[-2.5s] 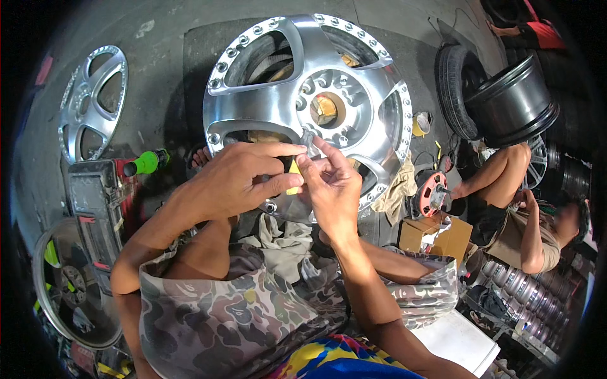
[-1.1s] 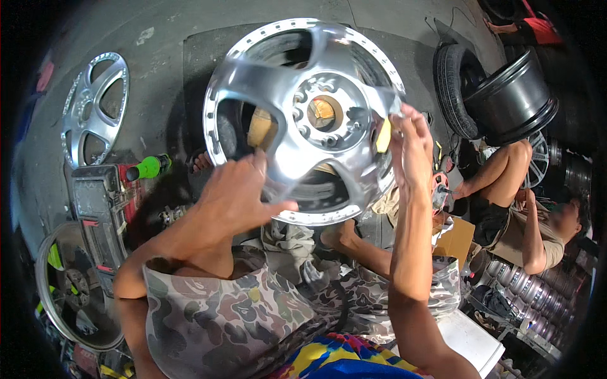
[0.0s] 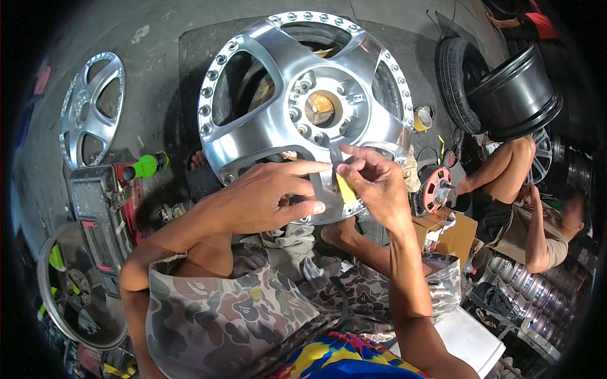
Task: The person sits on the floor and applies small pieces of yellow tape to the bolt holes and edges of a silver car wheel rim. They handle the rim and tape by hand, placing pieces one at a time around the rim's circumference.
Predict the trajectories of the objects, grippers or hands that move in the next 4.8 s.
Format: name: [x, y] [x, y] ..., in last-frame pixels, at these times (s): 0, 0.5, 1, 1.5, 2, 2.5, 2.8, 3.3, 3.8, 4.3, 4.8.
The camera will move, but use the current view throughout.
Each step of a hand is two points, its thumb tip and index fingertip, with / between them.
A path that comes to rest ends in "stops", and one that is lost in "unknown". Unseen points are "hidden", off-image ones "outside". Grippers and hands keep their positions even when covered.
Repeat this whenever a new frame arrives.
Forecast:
small blade with yellow tape handle: [343, 180] [302, 167] [289, 158] [283, 138] [389, 160] [389, 91] [362, 167] [329, 180] [315, 181] [288, 152] [344, 156]
left hand: [317, 210]/[300, 205] [288, 191]/[285, 186] [284, 182]/[267, 181] [258, 134]/[246, 137] [259, 140]/[242, 124] [305, 229]/[293, 201] [300, 212]/[297, 188] [302, 211]/[304, 187] [295, 205]/[294, 194] [280, 183]/[264, 175] [253, 165]/[257, 103]
right hand: [340, 168]/[341, 151] [302, 152]/[308, 135] [294, 146]/[302, 132] [298, 121]/[308, 107] [405, 154]/[409, 146] [403, 81]/[399, 69] [362, 148]/[355, 136] [326, 160]/[327, 149] [315, 157]/[320, 146] [295, 133]/[301, 125] [351, 142]/[355, 135]

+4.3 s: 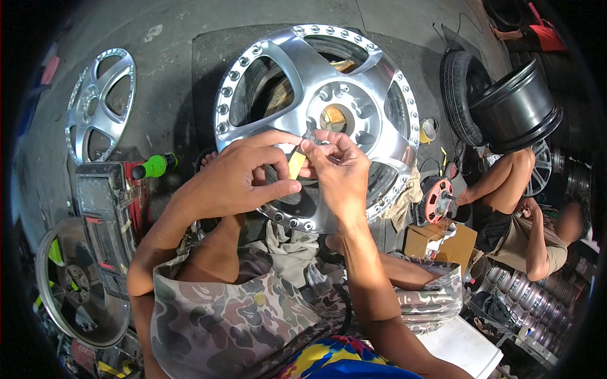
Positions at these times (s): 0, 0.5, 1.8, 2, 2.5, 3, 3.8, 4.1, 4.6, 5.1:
silver five-spoke wheel rim face: [329, 121] [327, 122] [344, 133] [343, 138] [322, 114] [319, 108] stops
small blade with yellow tape handle: [299, 159] [352, 166] [412, 141] [417, 145] [392, 98] [368, 153] [333, 178] [327, 179] [287, 154] [283, 196]
left hand: [292, 189]/[277, 181] [264, 170]/[271, 110] [292, 159]/[298, 108] [286, 170]/[287, 120] [285, 173]/[273, 120] [285, 175]/[264, 119] [300, 199]/[305, 174] [302, 208]/[303, 190] [280, 187]/[269, 176] [274, 175]/[272, 175]
right hand: [307, 142]/[312, 134] [359, 152]/[363, 146] [421, 118]/[411, 121] [423, 114]/[418, 116] [387, 69]/[375, 76] [370, 150]/[365, 146] [330, 156]/[331, 143] [324, 155]/[327, 146] [294, 127]/[300, 124] [281, 178]/[283, 152]

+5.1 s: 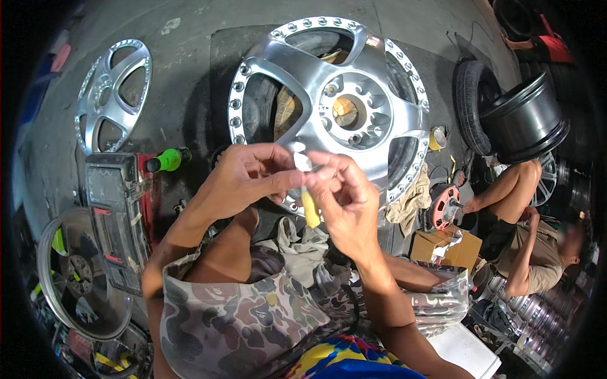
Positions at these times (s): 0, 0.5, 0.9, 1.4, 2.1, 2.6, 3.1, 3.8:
small blade with yellow tape handle: [307, 196] [286, 216] [357, 131] [364, 132] [344, 119] [339, 125] [339, 129] [321, 155]
left hand: [300, 176]/[296, 175] [247, 137]/[247, 151] [272, 151]/[269, 144] [312, 146]/[322, 118] [316, 188]/[324, 161] [317, 198]/[324, 171] [314, 215]/[313, 196] [293, 238]/[287, 222]
right hand: [307, 178]/[310, 153] [290, 222]/[297, 217] [360, 135]/[356, 137] [364, 127]/[361, 126] [329, 118]/[331, 106] [325, 126]/[324, 114] [324, 132]/[325, 117] [308, 154]/[307, 139]

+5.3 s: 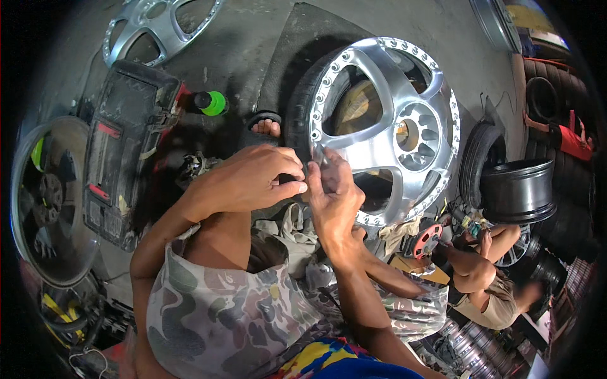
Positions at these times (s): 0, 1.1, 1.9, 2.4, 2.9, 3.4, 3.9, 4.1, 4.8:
small blade with yellow tape handle: [323, 159] [351, 159] [369, 41] [373, 42] [378, 43] [400, 81] [408, 78] [411, 103] [410, 140]
left hand: [299, 189]/[295, 182] [297, 161]/[286, 166] [303, 193]/[292, 187] [306, 192]/[292, 188] [300, 159]/[285, 157] [296, 149]/[282, 148] [305, 146]/[318, 113] [299, 159]/[320, 122] [298, 153]/[316, 113]
right hand: [313, 166]/[327, 151] [346, 159]/[343, 145] [364, 45]/[359, 41] [368, 48]/[371, 46] [373, 48]/[369, 45] [394, 84]/[389, 77] [394, 82]/[391, 72] [398, 106]/[395, 94] [395, 132]/[398, 119]

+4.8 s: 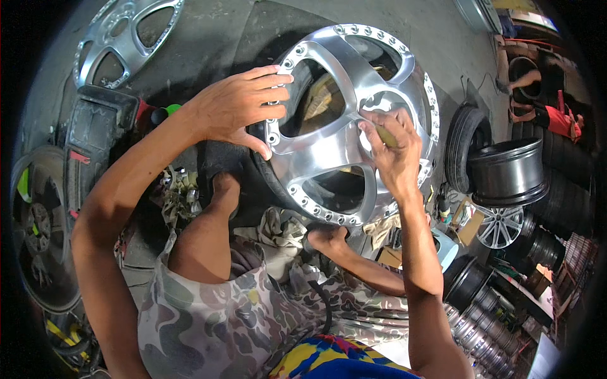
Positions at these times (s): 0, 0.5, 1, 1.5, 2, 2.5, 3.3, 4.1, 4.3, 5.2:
small blade with yellow tape handle: [378, 131] [357, 165] [300, 169] [308, 113] [301, 95] stops
left hand: [261, 157]/[275, 113] [283, 181]/[283, 138] [296, 159]/[292, 154] [283, 128]/[277, 139] [285, 136]/[273, 141] [285, 138]/[269, 142] [283, 144]/[258, 146] [286, 143]/[260, 145] [286, 143]/[260, 146] [286, 148]/[258, 150]
right hand: [362, 124]/[364, 109] [346, 162]/[346, 149] [305, 168]/[305, 165] [308, 116]/[317, 116] [296, 105]/[301, 101] [296, 105]/[300, 101] [294, 108]/[297, 102] [297, 103]/[302, 96] stops

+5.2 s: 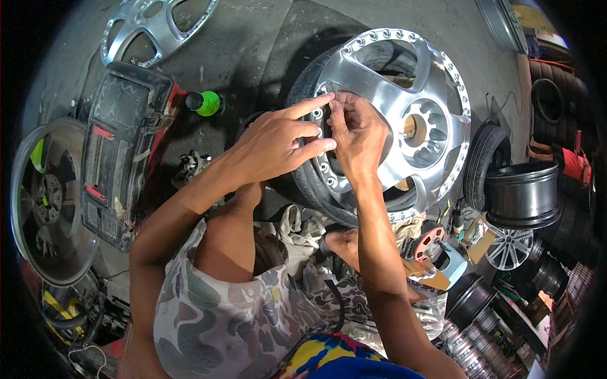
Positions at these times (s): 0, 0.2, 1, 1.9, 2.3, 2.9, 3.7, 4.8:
small blade with yellow tape handle: [337, 99] [336, 100] [339, 105] [341, 110] [342, 108] [344, 112] [349, 113] [345, 109]
left hand: [321, 148]/[293, 146] [318, 150]/[290, 148] [316, 160]/[290, 156] [313, 161]/[284, 160] [318, 172]/[285, 169] [320, 176]/[294, 171] [309, 155]/[281, 153] [306, 157]/[273, 157]
right hand: [335, 104]/[338, 98] [334, 106]/[337, 98] [337, 110]/[336, 104] [331, 98]/[336, 98] [332, 99]/[335, 96] [332, 103]/[336, 101] [345, 109]/[347, 108] [331, 104]/[335, 97]

